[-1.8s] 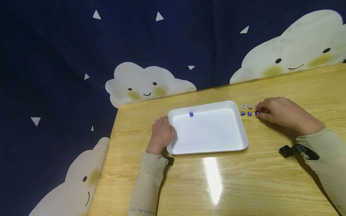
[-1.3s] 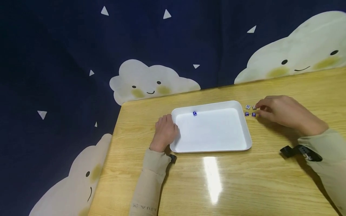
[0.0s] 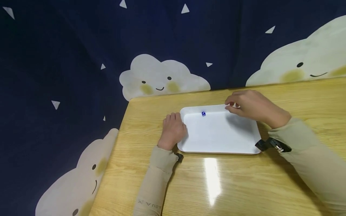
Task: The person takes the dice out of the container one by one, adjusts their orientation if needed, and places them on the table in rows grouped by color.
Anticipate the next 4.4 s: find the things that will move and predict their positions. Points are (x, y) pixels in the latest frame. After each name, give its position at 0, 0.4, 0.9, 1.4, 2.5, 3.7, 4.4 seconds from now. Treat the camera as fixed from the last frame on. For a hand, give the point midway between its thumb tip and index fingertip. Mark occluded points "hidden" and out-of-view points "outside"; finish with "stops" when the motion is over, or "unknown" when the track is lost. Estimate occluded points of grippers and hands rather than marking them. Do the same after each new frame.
right hand: (228, 108) (220, 109) (214, 110) (208, 113) (205, 114) (209, 119) (209, 121)

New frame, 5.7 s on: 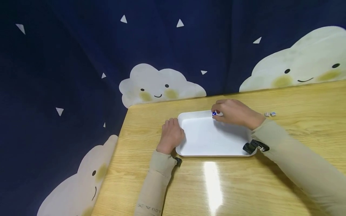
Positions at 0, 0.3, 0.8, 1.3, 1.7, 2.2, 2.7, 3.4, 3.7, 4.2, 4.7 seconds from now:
small blue die: (215, 113) (221, 112) (235, 110) (246, 111) (254, 114) (262, 115) (266, 114) (273, 117) (274, 118) (275, 120) (276, 120)
right hand: (215, 116) (222, 114) (235, 113) (246, 113) (253, 116) (261, 117) (265, 116) (272, 118) (273, 119) (274, 120) (276, 120)

